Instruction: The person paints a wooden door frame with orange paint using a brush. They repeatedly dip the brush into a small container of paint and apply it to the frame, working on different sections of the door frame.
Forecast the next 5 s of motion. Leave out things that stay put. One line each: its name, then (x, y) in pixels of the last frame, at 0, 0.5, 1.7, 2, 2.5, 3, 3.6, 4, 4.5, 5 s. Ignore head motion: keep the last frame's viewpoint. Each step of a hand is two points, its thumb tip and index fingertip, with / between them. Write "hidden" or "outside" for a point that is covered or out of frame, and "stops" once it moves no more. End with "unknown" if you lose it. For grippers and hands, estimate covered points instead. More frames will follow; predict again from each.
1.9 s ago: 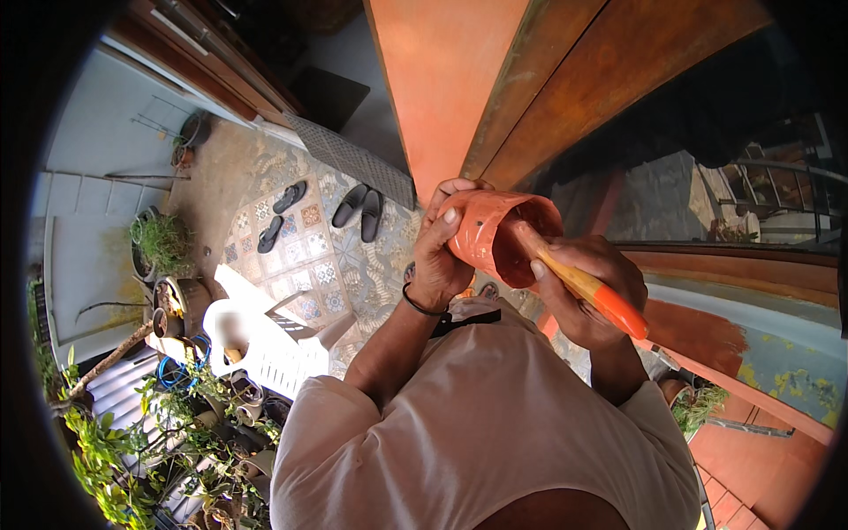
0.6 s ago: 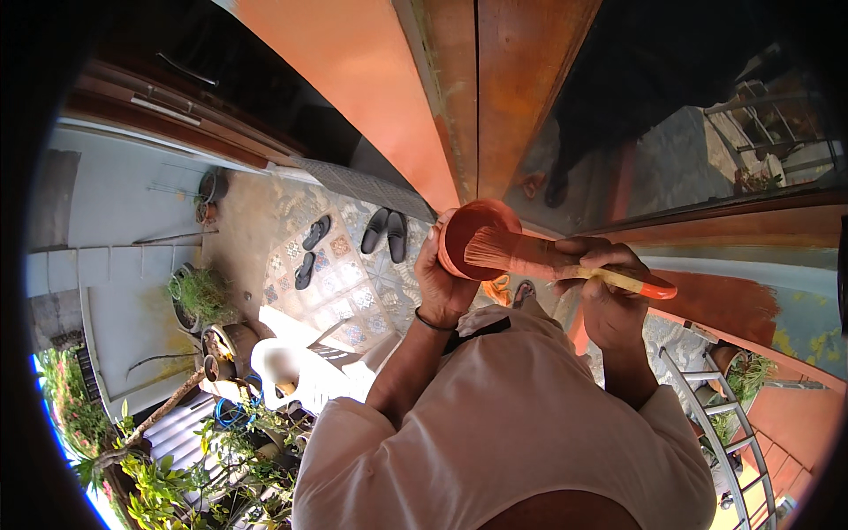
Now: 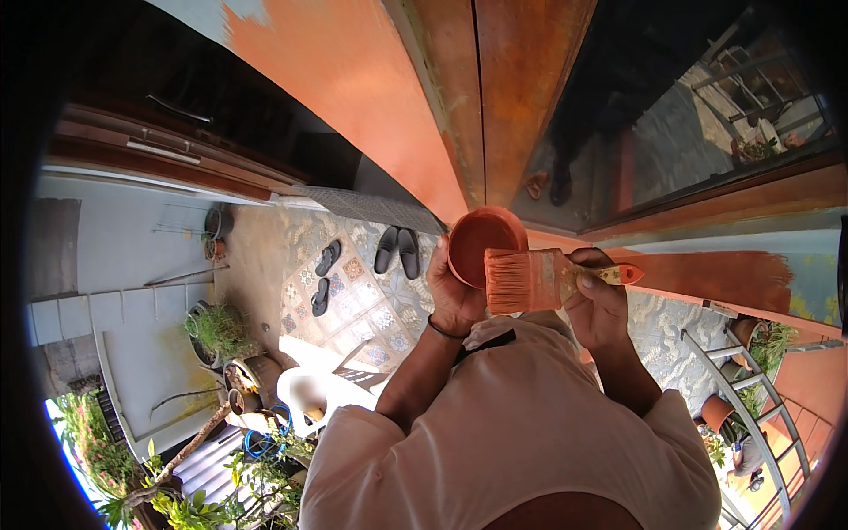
small orange paint container: (485, 245) (431, 277) (394, 319) (396, 319) (398, 323) (399, 328) (395, 334) (393, 332) stops
paintbrush with orange-tipped wooden handle: (563, 278) (555, 221) (434, 79) (435, 86) (447, 107) (455, 132) (516, 224) (487, 217) (475, 209) (470, 206)
left hand: (436, 240)/(468, 224) (411, 261)/(436, 243) (374, 301)/(395, 274) (375, 304)/(397, 276) stops
right hand: (584, 277)/(576, 258) (559, 243)/(571, 221) (438, 117)/(467, 77) (436, 123)/(464, 83) (446, 135)/(470, 98) (453, 149)/(466, 121) (496, 236)/(507, 211) (472, 220)/(478, 198) (459, 213)/(466, 188) (449, 214)/(458, 180)

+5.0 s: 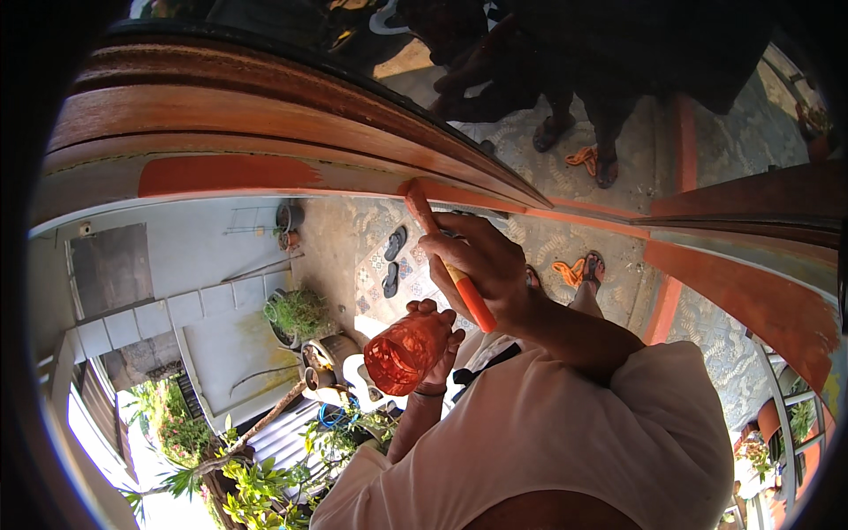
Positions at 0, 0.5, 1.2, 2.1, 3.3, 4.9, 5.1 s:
paintbrush with orange-tipped wooden handle: (448, 258) (433, 265) (418, 278) (380, 302) (450, 294) (368, 285) (343, 289)
right hand: (433, 263)/(427, 239) (415, 273)/(409, 247) (400, 265)/(388, 252) (378, 317)/(349, 299) (445, 286)/(426, 277) (364, 271)/(324, 263) (338, 280)/(296, 269)

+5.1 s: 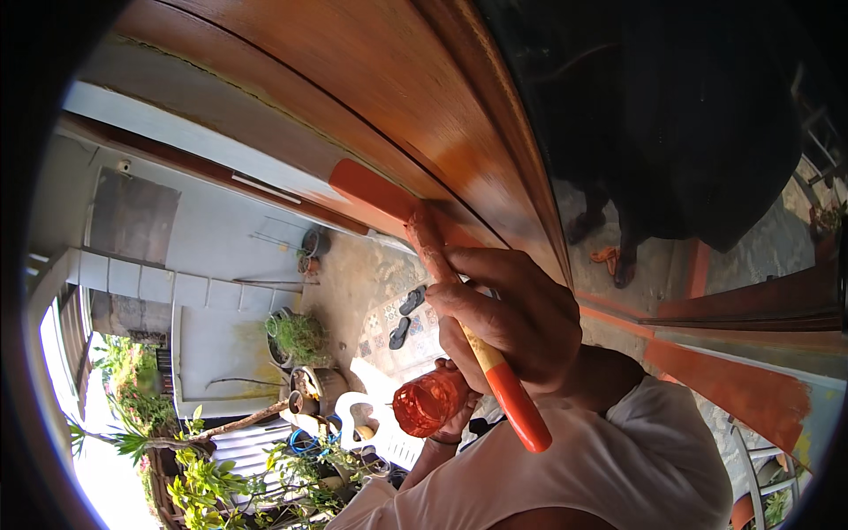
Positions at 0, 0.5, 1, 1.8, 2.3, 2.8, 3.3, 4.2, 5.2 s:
small orange paint container: hidden hidden hidden (444, 392) (448, 391) (451, 359) (445, 350) (449, 349) (456, 349)
paintbrush with orange-tipped wooden handle: (464, 314) (441, 302) (424, 303) (504, 323) (458, 332) (427, 260) (331, 219) (248, 189) hidden
right hand: (449, 307)/(443, 288) (425, 287)/(408, 271) (401, 277)/(371, 259) (491, 329)/(485, 314) (443, 336)/(428, 332) (417, 252)/(393, 243) (340, 213)/(306, 198) (254, 185)/(228, 165) unknown

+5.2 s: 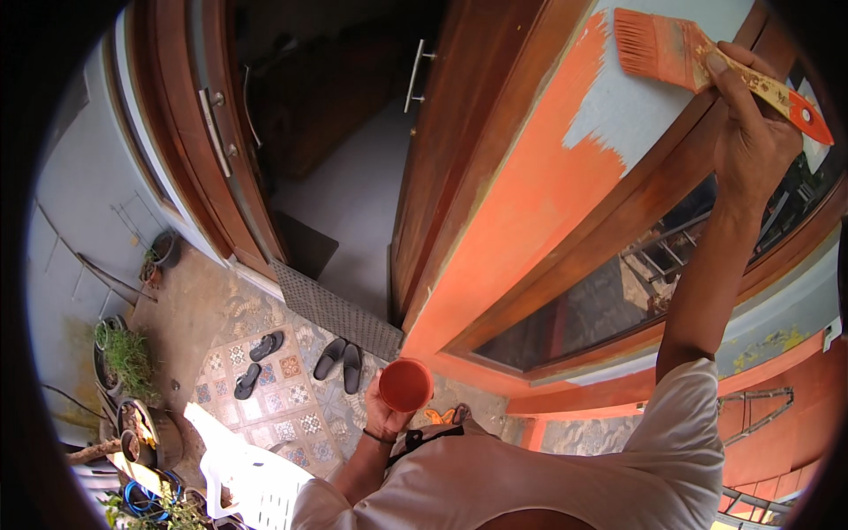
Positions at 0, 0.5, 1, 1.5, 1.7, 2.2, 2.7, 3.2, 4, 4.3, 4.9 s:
small orange paint container: (404, 386) (397, 388) (401, 390) (401, 393) (398, 391) (401, 394) (396, 399) (390, 404) (397, 400) (395, 396) (390, 394)
paintbrush with orange-tipped wooden handle: (719, 69) (718, 120) (549, 233) (498, 303) (519, 282) (489, 322) (487, 319) (513, 289) (478, 278) (666, 99) (711, 134)
left hand: (375, 368)/(403, 361) (366, 371)/(396, 363) (372, 374)/(399, 366) (374, 375)/(403, 367) (371, 376)/(400, 366) (374, 378)/(403, 367) (371, 384)/(399, 372) (363, 389)/(391, 377) (368, 382)/(395, 371) (367, 380)/(393, 371) (362, 377)/(393, 367)
right hand: (712, 64)/(716, 50) (687, 108)/(702, 94) (549, 231)/(541, 220) (505, 311)/(501, 302) (521, 281)/(516, 271) (494, 318)/(487, 314) (486, 319)/(479, 311) (501, 285)/(506, 277) (480, 276)/(471, 266) (641, 97)/(652, 79) (702, 128)/(712, 109)

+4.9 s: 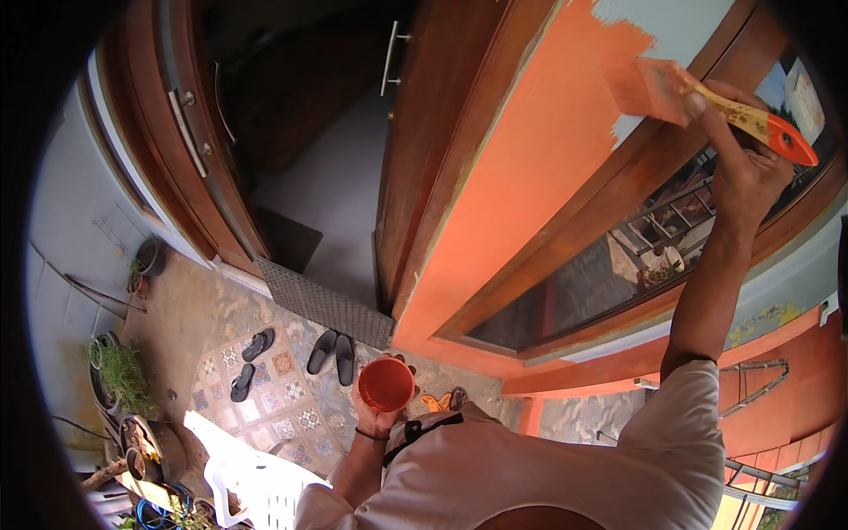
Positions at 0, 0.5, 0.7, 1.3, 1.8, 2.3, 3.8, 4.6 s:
paintbrush with orange-tipped wooden handle: (709, 106) (663, 133) (779, 100) (640, 109) (700, 44) (713, 91) (702, 119) (600, 199)
right hand: (700, 100)/(709, 81) (649, 136)/(653, 115) (776, 94)/(784, 79) (628, 112)/(628, 89) unknown

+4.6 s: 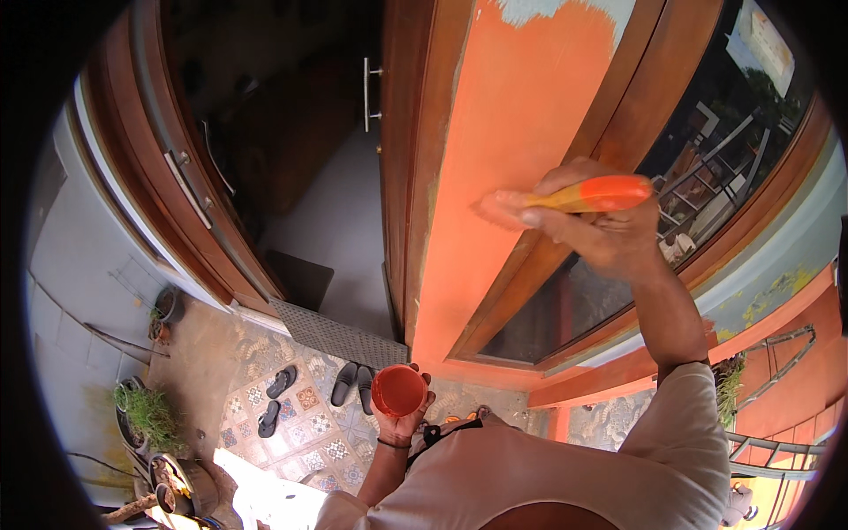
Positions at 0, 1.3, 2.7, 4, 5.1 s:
small orange paint container: (399, 391) (394, 396) hidden hidden (533, 392)
paintbrush with orange-tipped wooden handle: (556, 201) (552, 286) hidden hidden (630, 438)
left hand: (374, 378)/(401, 365) (376, 380)/(405, 373) (393, 416)/(410, 403) (409, 407)/(422, 393) (532, 358)/(554, 373)
right hand: (536, 214)/(541, 200) (539, 287)/(547, 283) (686, 406)/(646, 398) (677, 427)/(648, 404) (646, 438)/(635, 437)

